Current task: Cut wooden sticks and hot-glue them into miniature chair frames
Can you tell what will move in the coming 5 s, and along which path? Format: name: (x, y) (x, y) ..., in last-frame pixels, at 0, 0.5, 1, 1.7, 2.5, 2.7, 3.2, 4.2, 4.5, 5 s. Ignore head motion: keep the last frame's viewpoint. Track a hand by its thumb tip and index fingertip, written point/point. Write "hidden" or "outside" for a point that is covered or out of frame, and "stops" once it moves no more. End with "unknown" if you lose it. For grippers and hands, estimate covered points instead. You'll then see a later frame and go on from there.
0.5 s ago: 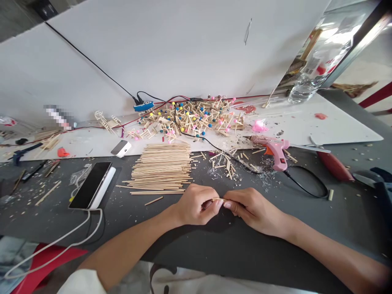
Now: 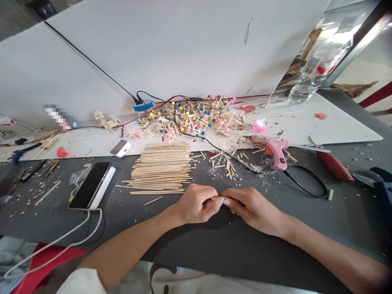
left hand: (223, 201)/(210, 207) (223, 199)/(212, 206) (223, 196)/(216, 205) (222, 195)/(216, 203) (221, 195)/(217, 202) (222, 196)/(216, 203) (222, 197)/(216, 205) (224, 196)/(218, 201) (223, 196)/(217, 203) (224, 198)/(218, 204)
right hand: (223, 200)/(225, 209) (223, 198)/(226, 208) (223, 198)/(227, 208) (228, 192)/(230, 205) (224, 194)/(223, 201) (223, 196)/(223, 202) (224, 196)/(225, 204) (223, 195)/(224, 202) (224, 194)/(227, 204) (222, 199)/(229, 208)

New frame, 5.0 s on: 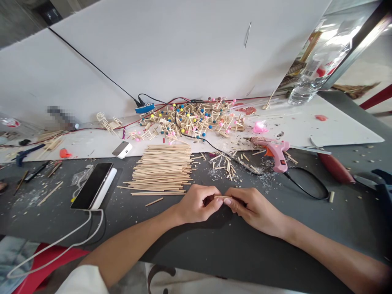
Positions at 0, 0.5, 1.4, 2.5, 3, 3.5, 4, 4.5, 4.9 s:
left hand: (225, 200)/(218, 206) (224, 199)/(220, 201) (223, 199)/(213, 206) (223, 200)/(216, 206) (224, 200)/(212, 208) (221, 196)/(220, 205) (222, 195)/(219, 200) (221, 193)/(220, 197) (220, 194)/(221, 196)
right hand: (223, 201)/(230, 210) (224, 198)/(228, 207) (224, 198)/(229, 209) (224, 198)/(232, 210) (224, 198)/(232, 210) (226, 195)/(231, 207) (226, 194)/(228, 204) stops

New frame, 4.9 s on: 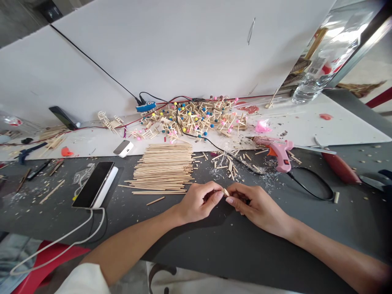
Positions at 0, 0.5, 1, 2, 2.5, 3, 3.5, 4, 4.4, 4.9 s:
small bundle of short glued sticks: (226, 193) (225, 195) (225, 192) (228, 198) (229, 200) (230, 208) (231, 208) (231, 208) (217, 189) (216, 195)
left hand: (222, 194)/(223, 196) (224, 196)/(224, 193) (222, 193)/(221, 186) (231, 210)/(227, 190) (232, 213)/(229, 192) (231, 216)/(234, 198) (233, 220)/(233, 197) (233, 219)/(233, 198) (223, 200)/(215, 183) (194, 172)/(189, 178)
right hand: (225, 199)/(228, 202) (225, 200)/(229, 203) (225, 200)/(236, 207) (226, 202)/(231, 210) (224, 204)/(233, 211) (226, 205)/(236, 221) (230, 210)/(231, 219) (228, 209)/(231, 218) (232, 187)/(230, 194) (240, 178)/(238, 184)

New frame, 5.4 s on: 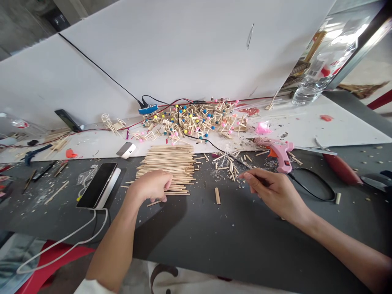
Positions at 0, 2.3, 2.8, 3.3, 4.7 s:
short wooden stick: (155, 203) hidden hidden hidden (198, 168)
dark blue cutting pliers: (382, 184) hidden hidden hidden (225, 193)
long wooden stick: (170, 194) (167, 201) (171, 199) (175, 196) (162, 195)
left hand: (161, 198)/(166, 190) (195, 188)/(203, 189) (189, 174)/(190, 177) (171, 197)/(171, 196) (204, 178)/(197, 168)

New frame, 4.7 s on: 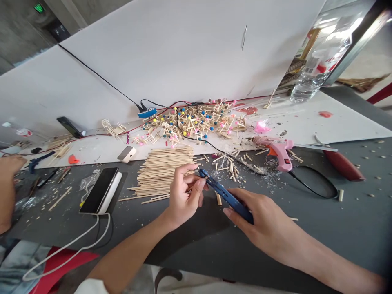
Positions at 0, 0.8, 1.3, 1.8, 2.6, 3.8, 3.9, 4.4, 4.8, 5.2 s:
short wooden stick: (196, 171) (208, 173) (210, 176) (212, 176) (211, 175) (208, 177) (208, 177) (212, 179) (209, 179) (205, 179)
dark blue cutting pliers: (225, 194) (230, 187) (227, 192) (226, 194) (225, 192) (225, 189) (225, 189) (225, 198) stops
left hand: (204, 180)/(196, 170) (204, 180)/(206, 184) (206, 182)/(208, 190) (207, 183)/(209, 191) (207, 183)/(209, 193) (207, 183)/(208, 192) (207, 183)/(207, 192) (205, 186)/(206, 200) (205, 183)/(204, 197) (206, 183)/(204, 194)
right hand: (228, 207)/(228, 208) (230, 197)/(231, 198) (228, 202)/(225, 196) (229, 204)/(226, 198) (228, 203)/(233, 209) (229, 202)/(232, 208) (229, 202)/(233, 209) (228, 208)/(230, 211) (223, 209)/(231, 217) (221, 207)/(237, 219)

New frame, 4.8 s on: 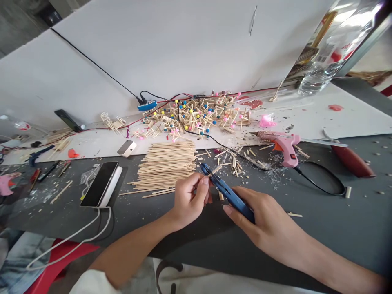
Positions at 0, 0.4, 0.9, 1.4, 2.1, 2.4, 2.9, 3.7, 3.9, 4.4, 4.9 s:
right hand: (226, 205)/(234, 212) (224, 202)/(240, 215) (225, 201)/(242, 214) (226, 202)/(240, 213) stops

